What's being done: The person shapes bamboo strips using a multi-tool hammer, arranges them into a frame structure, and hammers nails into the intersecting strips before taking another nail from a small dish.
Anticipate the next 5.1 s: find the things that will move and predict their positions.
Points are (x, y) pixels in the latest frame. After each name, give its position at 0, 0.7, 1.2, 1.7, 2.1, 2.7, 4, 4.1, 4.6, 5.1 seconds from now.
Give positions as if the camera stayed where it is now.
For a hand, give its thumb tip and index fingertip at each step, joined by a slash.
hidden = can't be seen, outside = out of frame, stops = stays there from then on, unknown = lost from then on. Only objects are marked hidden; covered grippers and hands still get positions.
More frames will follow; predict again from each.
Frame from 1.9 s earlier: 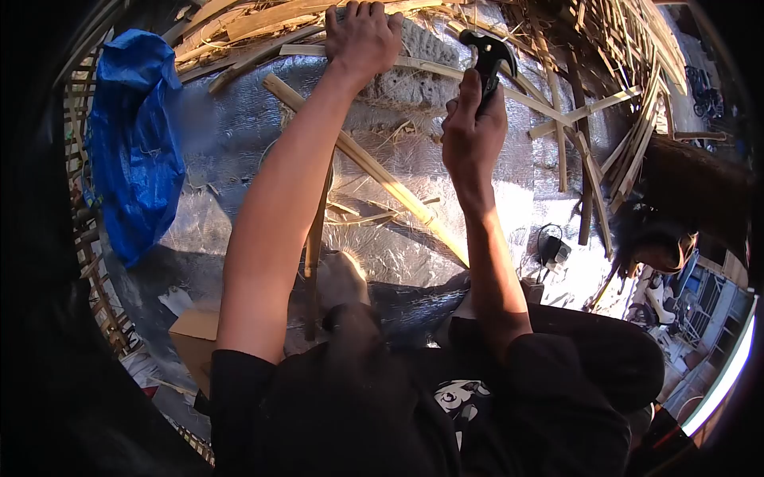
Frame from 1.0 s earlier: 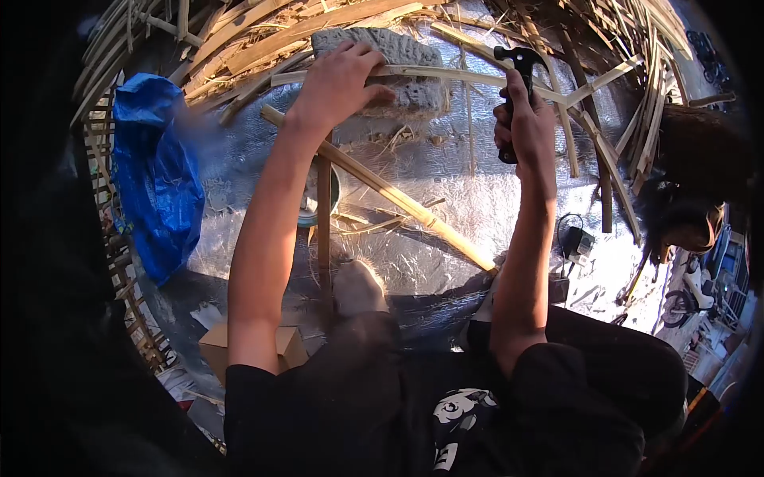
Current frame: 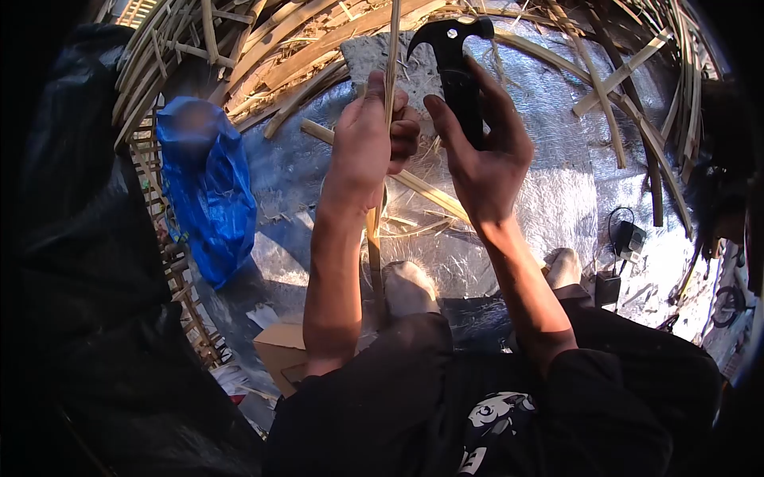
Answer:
black multi-tool hammer: (461, 78) (423, 65) (421, 55) (425, 95) (420, 87) (437, 124) (427, 70) (426, 69) (434, 52) (525, 107)
single bamboo strip: (393, 54) (353, 60) (354, 64) (369, 56) (368, 61) (419, 60) (374, 62) (374, 61) (379, 63) (240, 107)
left hand: (372, 69)/(402, 108) (340, 78)/(371, 124) (352, 88)/(373, 121) (369, 115)/(362, 125) (363, 118)/(357, 125) (379, 125)/(378, 126) (379, 105)/(387, 124) (380, 105)/(390, 126) (380, 94)/(388, 108) (251, 149)/(269, 170)
right hand: (433, 107)/(463, 63) (451, 92)/(413, 43) (450, 94)/(410, 42) (425, 124)/(434, 97) (440, 127)/(454, 113) (459, 143)/(506, 146) (475, 107)/(440, 60) (474, 106)/(437, 59) (482, 66)/(467, 44) (578, 124)/(543, 96)

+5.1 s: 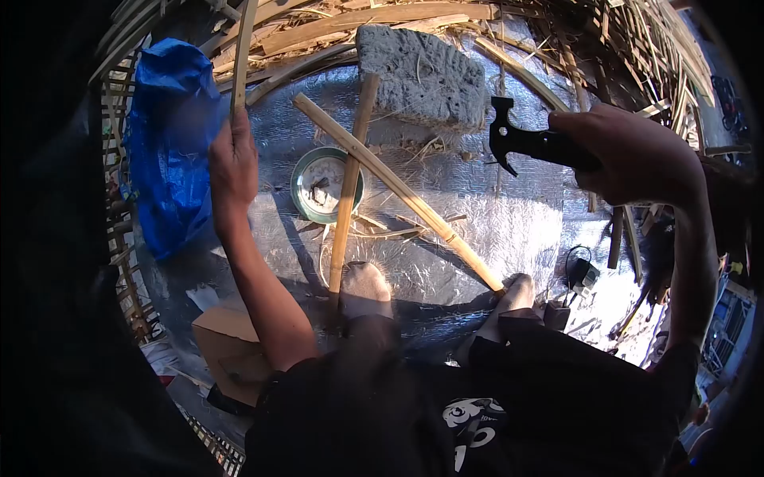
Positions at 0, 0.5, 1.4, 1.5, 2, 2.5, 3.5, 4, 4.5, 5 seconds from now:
black multi-tool hammer: (537, 143) (490, 133) (471, 147) (474, 142) (490, 148) (549, 163) (492, 86) (502, 87) (543, 89) (504, 100)
single bamboo strip: (242, 60) (381, 68) (372, 80) (378, 81) (402, 87) (363, 88) (341, 94) (360, 90) (423, 87) (450, 96)
left hand: (241, 110)/(252, 139) (406, 124)/(410, 124) (407, 127)/(411, 129) (410, 126)/(415, 130) (414, 138)/(412, 144) (383, 142)/(391, 156) (361, 137)/(373, 151) (360, 136)/(384, 151) (415, 142)/(424, 175) (442, 151)/(442, 188)
right hand: (581, 171)/(557, 139) (490, 178)/(500, 171) (467, 196)/(478, 191) (473, 189)/(481, 177) (491, 184)/(505, 165) (565, 178)/(577, 175) (522, 90)/(515, 84) (516, 102)/(523, 91) (536, 112)/(555, 107) (497, 115)/(520, 105)

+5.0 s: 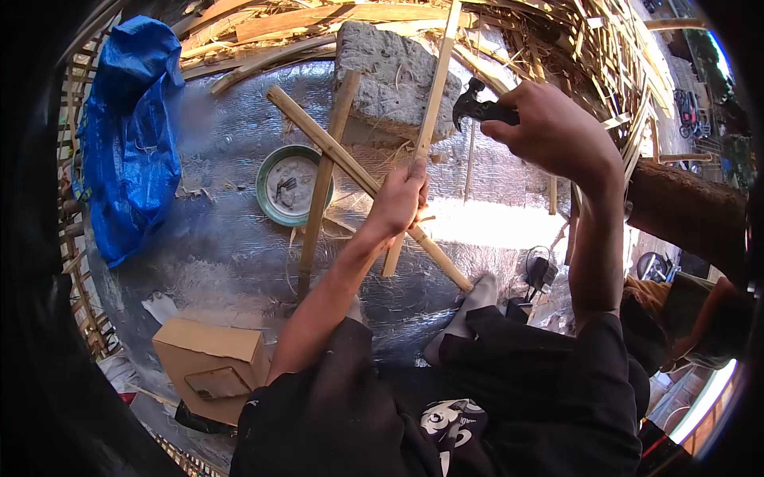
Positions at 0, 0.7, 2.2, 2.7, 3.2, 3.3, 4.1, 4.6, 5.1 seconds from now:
black multi-tool hammer: (489, 111) (492, 92) (483, 198) stops
single bamboo strip: (434, 101) (436, 120) (383, 127) (442, 95) (274, 77) (293, 100) outside (442, 74) (429, 88)
crossed pair of bamboo strips: (339, 155) (339, 155) (339, 155) (339, 155) (343, 174) (343, 175) outside (438, 103) (426, 103)
left hand: (421, 155)/(420, 191) (420, 165)/(420, 198) (344, 195)/(371, 218) (425, 142)/(428, 142) (280, 193)/(268, 219) (310, 210)/(295, 232) (278, 102)/(199, 132) (398, 86)/(359, 66) (391, 91)/(394, 57)
right hand: (488, 125)/(506, 117) (489, 108)/(515, 104) (431, 214)/(436, 208) (559, 176)/(564, 178) (392, 220)/(385, 226) (403, 217)/(395, 218) (476, 94)/(454, 109) (492, 159)/(483, 166) (483, 155)/(473, 156)

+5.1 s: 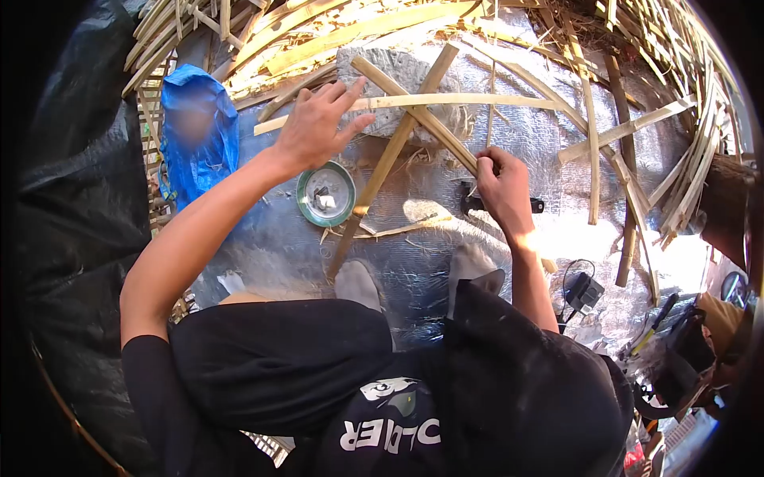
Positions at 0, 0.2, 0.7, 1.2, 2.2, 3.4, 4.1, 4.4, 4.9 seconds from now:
single bamboo strip: (406, 100) (405, 103) (402, 86) (390, 98) (393, 102) (392, 84) (395, 85) (397, 85) (402, 85)
left hand: (365, 114)/(366, 79) (370, 110)/(369, 78) (353, 106)/(369, 76) (348, 115)/(367, 90) (341, 121)/(378, 105) (353, 94)/(388, 76) (359, 96)/(390, 82) (376, 95)/(388, 82) (375, 91)/(393, 79)
right hand: (483, 160)/(478, 161) (482, 159)/(476, 160) (465, 112)/(477, 96) (418, 97)/(425, 84) (440, 100)/(439, 87) (447, 93)/(465, 80) (445, 84)/(460, 77) (447, 89)/(463, 85) (450, 86)/(466, 81)

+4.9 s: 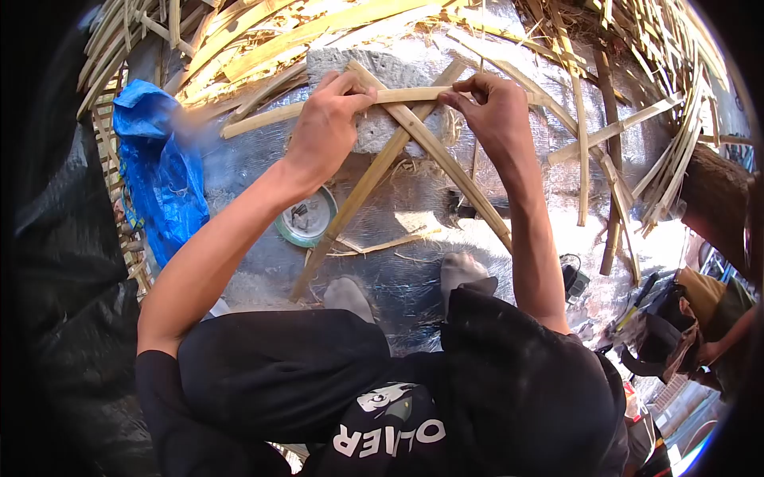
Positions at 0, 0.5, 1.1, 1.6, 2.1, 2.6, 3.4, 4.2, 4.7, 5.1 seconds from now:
single bamboo strip: (388, 95) (398, 97) (361, 99) (351, 100) (369, 103) (380, 104) (396, 102) (382, 102) (377, 101) (420, 109)
crossed pair of bamboo strips: (411, 122) (412, 124) (409, 128) (408, 124) (413, 127) (410, 124) (418, 131) (419, 134) (419, 133) (399, 151)
left hand: (357, 105)/(378, 90) (354, 103)/(371, 96) (353, 74)/(346, 59) (307, 114)/(315, 85) (305, 119)/(323, 97) (398, 168)/(378, 107) (407, 175)/(413, 101) (395, 158)/(411, 102) (395, 156)/(411, 103) (388, 154)/(399, 132)
right hand: (443, 96)/(459, 88) (517, 63)/(493, 59) (429, 109)/(432, 98) (431, 106)/(434, 93) (435, 107)/(434, 93) (441, 103)/(437, 95) (471, 84)/(465, 79) (440, 99)/(438, 87) (447, 95)/(443, 86) (372, 226)/(356, 216)

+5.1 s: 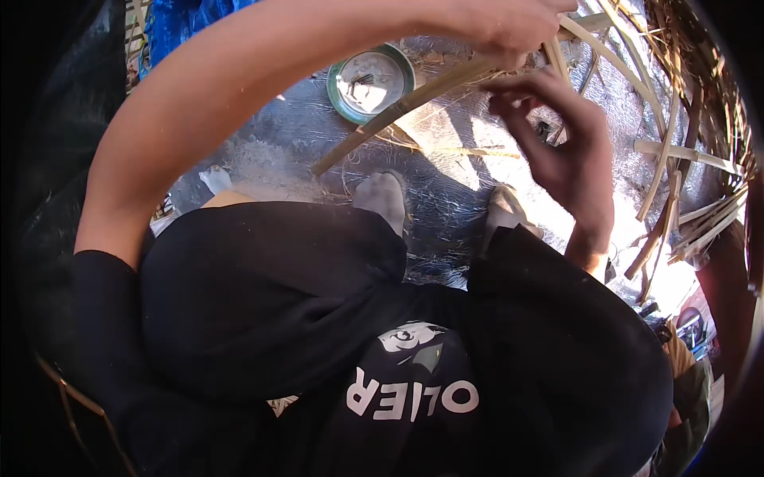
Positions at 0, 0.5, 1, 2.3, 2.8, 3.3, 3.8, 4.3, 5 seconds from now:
single bamboo strip: (573, 26) (578, 32) (577, 31) (544, 14) (531, 13) (550, 17) (537, 7) (531, 3) outside
crossed pair of bamboo strips: (531, 54) (536, 43) (539, 42) (553, 39) (544, 40) (547, 37) stops
left hand: (521, 50)/(536, 36) (524, 18)/(526, 18) (536, 23)/(545, 20) (538, 16)/(553, 16) (538, 25)/(551, 16) (528, 18)/(544, 25) (519, 8)/(546, 6) (522, 7)/outside outside
right hand: (502, 108)/(490, 88) (357, 63)/(361, 64) (355, 74)/(361, 75) (591, 27)/(591, 17) (594, 11)/(595, 4) (643, 29)/(643, 25) (606, 36)/(597, 21) (593, 31)/(597, 21) (594, 23)/(607, 16)

